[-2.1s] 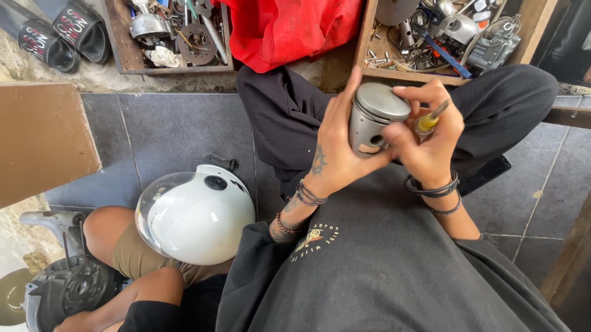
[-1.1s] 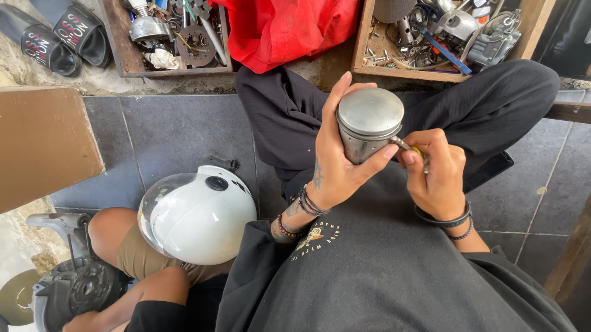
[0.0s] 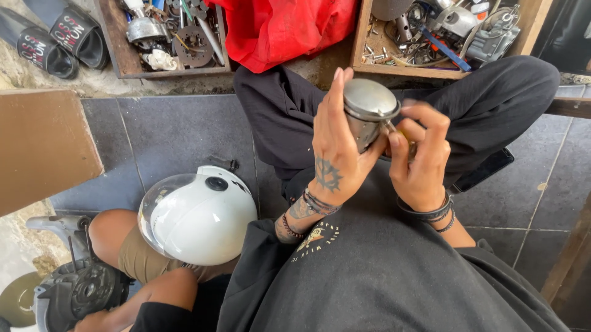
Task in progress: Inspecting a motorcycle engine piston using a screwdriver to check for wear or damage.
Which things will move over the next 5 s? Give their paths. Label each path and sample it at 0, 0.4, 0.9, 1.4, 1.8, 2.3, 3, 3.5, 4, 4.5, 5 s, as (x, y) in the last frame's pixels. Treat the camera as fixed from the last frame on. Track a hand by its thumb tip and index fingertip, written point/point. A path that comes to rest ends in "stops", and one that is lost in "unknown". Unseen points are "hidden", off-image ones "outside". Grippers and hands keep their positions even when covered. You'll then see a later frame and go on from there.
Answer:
silver engine piston: (369, 113) (371, 111) (372, 119) (374, 121) (363, 131) (365, 143) (370, 153) (376, 150) (374, 154) (359, 138) (379, 148)
yellow-handled screwdriver: (399, 135) (402, 130) (415, 134) (415, 136) (412, 134) (410, 145) (434, 135) (450, 131) (448, 151) (422, 152) (430, 147)
thin dark piston ring: (373, 104) (375, 102) (378, 112) (380, 111) (371, 127) (374, 141) (375, 147) (381, 147) (379, 153) (361, 138) (385, 145)
left hand: (391, 128)/(341, 75) (392, 132)/(335, 75) (395, 150)/(351, 74) (367, 149)/(345, 74) (396, 159)/(374, 98) (396, 166)/(371, 108) (385, 159)/(375, 119) (387, 138)/(385, 122) (388, 133)/(383, 122) (389, 177)/(373, 105) (391, 190)/(386, 110)
right hand: (399, 129)/(416, 106) (395, 126)/(404, 106) (413, 136)/(430, 88) (408, 141)/(426, 91) (406, 136)/(424, 94) (404, 148)/(392, 123) (420, 153)/(402, 130) (408, 138)/(407, 132) (405, 146)/(411, 140) (430, 149)/(407, 138) (420, 147)/(428, 139)

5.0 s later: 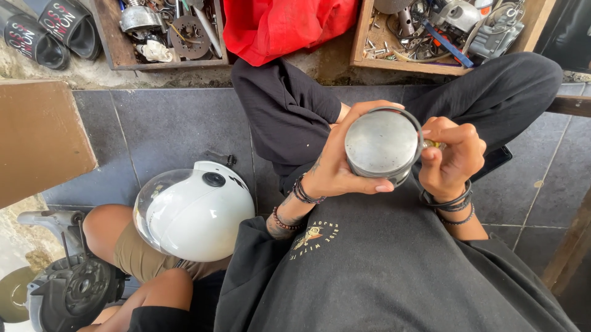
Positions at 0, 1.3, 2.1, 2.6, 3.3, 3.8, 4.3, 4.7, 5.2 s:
silver engine piston: (381, 145) (368, 120) (385, 114) (379, 123) (340, 118) (344, 116) (325, 121) (335, 121) (337, 122)
yellow-handled screwdriver: (432, 144) (427, 119) (454, 113) (440, 111) hidden hidden hidden outside outside
thin dark piston ring: (387, 141) (374, 98) (389, 107) (386, 116) hidden hidden hidden hidden hidden
left hand: (393, 187)/(388, 105) (387, 133)/(370, 72) (398, 142)/(369, 58) (390, 144)/(356, 55) (354, 128)/(300, 65) (364, 128)/(306, 60) (343, 130)/(286, 73) (348, 128)/(297, 71) (353, 129)/(304, 72)
right hand: (423, 143)/(431, 136) (410, 113)/(418, 110) (404, 126)/(400, 89) (386, 139)/(384, 82) (487, 27)/(517, 27) unknown

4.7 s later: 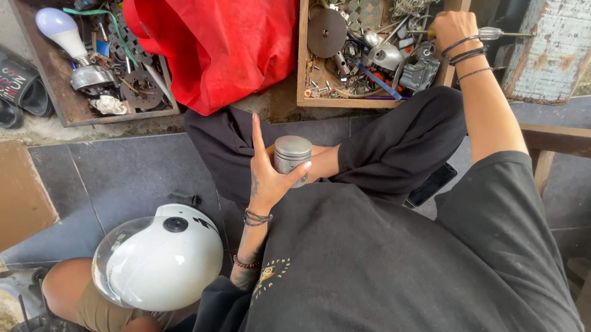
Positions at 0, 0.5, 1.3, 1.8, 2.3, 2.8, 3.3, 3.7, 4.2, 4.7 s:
silver engine piston: (293, 159) (295, 159) (300, 163) (298, 160) (292, 158) (292, 159) (305, 155) (311, 130) (327, 148) (321, 154)
yellow-handled screwdriver: (431, 33) (443, 32) (467, 30) (433, 53) hidden hidden hidden (392, 41) stops
blue-handled wire brush: (378, 80) (378, 80) (378, 80) (378, 80) (378, 80) (378, 80) (369, 82) (353, 135) (305, 231) (334, 189)
left hand: (306, 164)/(254, 118) (311, 165)/(260, 118) (315, 169)/(268, 118) (312, 166)/(265, 117) (307, 164)/(259, 117) (307, 165)/(259, 119) (318, 166)/(269, 115) (316, 144)/(304, 110) (342, 173)/(311, 117) (331, 178)/(305, 127)

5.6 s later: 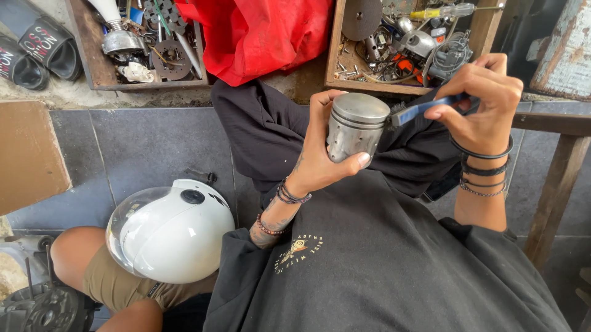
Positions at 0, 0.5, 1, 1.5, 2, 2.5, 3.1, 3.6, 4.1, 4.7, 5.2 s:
silver engine piston: (356, 127) (365, 126) (382, 111) (398, 125) (400, 123) (410, 127) (403, 132) (404, 121) (405, 111) (393, 127) (413, 123)
blue-handled wire brush: (429, 106) (455, 125) hidden (571, 134) (535, 136) (488, 134) (486, 128) (501, 101) (529, 84) (571, 204) hidden
left hand: (364, 156)/(344, 96) (369, 155)/(352, 93) (389, 141)/(386, 69) (409, 159)/(418, 83) (410, 156)/(393, 78) (410, 164)/(409, 85) (400, 167)/(404, 87) (399, 147)/(408, 77) (393, 122)/(395, 69) (374, 127)/(384, 84) (396, 117)/(418, 81)
right hand: (413, 122)/(435, 106) (411, 120)/(441, 107) (451, 94)/(464, 66) (455, 128)/(458, 111) (459, 138)/(465, 120) (469, 136)/(479, 125) (472, 124)/(482, 117) (474, 113)/(489, 103) (470, 90)/(488, 80) (450, 68)/(459, 46) (466, 121)/(493, 81)

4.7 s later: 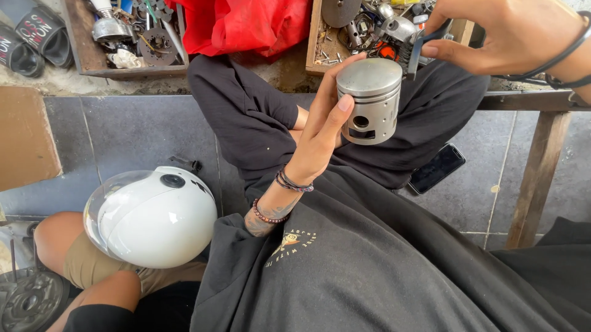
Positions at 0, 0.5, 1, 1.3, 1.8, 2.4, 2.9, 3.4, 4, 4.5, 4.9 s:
silver engine piston: (369, 101) (390, 98) (397, 72) (396, 73) (391, 78) (393, 91) (428, 46) (470, 25) (472, 33) (461, 40) (408, 59)
blue-handled wire brush: (429, 37) (465, 59) (475, 34) (468, 48) (474, 44) (477, 51) outside outside outside outside outside
left hand: (351, 99)/(362, 59) (372, 90)/(395, 59) (390, 78)/(395, 31) (391, 85)/(400, 35) (391, 100)/(393, 39) (380, 101)/(401, 52) (407, 39)/outside (379, 25)/(430, 29) (360, 85)/(369, 101) (381, 82)/(394, 41) (389, 64)/(399, 32)
right hand: (428, 50)/(437, 30) (441, 98)/(466, 59) (445, 65)/(480, 30) (440, 83)/(475, 49) (436, 76)/(483, 46) (438, 85)/(483, 54) (464, 78)/outside (472, 42)/outside (477, 52)/outside (461, 57)/outside outside

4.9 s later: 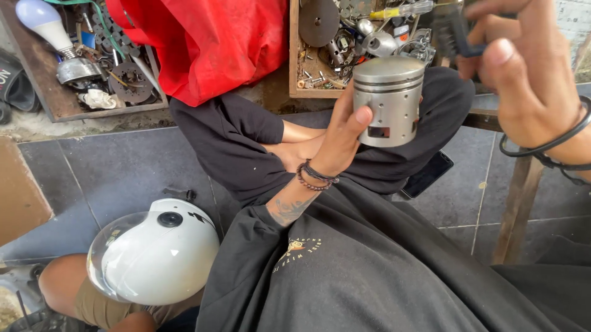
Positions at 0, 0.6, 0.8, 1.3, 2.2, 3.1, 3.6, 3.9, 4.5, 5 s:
silver engine piston: (388, 101) (387, 109) (380, 114) (385, 122) (357, 126) (384, 115) (372, 99) (373, 97) (396, 107) (367, 115)
blue-handled wire brush: (462, 37) (440, 96) (448, 71) (451, 98) (441, 91) (439, 103) (446, 108) (429, 112) (476, 68) (453, 104)
left hand: (369, 112)/(377, 71) (373, 125)/(380, 74) (368, 133)/(367, 79) (382, 150)/(371, 80) (344, 148)/(383, 97) (397, 147)/(370, 80) (389, 115)/(346, 58) (383, 112)/(372, 66) (401, 134)/(387, 81) (362, 135)/(349, 61)
right hand: (493, 42)/(479, 4) (439, 95)/(463, 79) (444, 82)/(465, 63) (450, 102)/(470, 82) (444, 98)/(439, 83) (443, 106)/(442, 91) (432, 108)/(445, 97) (426, 120)/(443, 110) (456, 49)/(462, 43) (425, 122)/(434, 114)

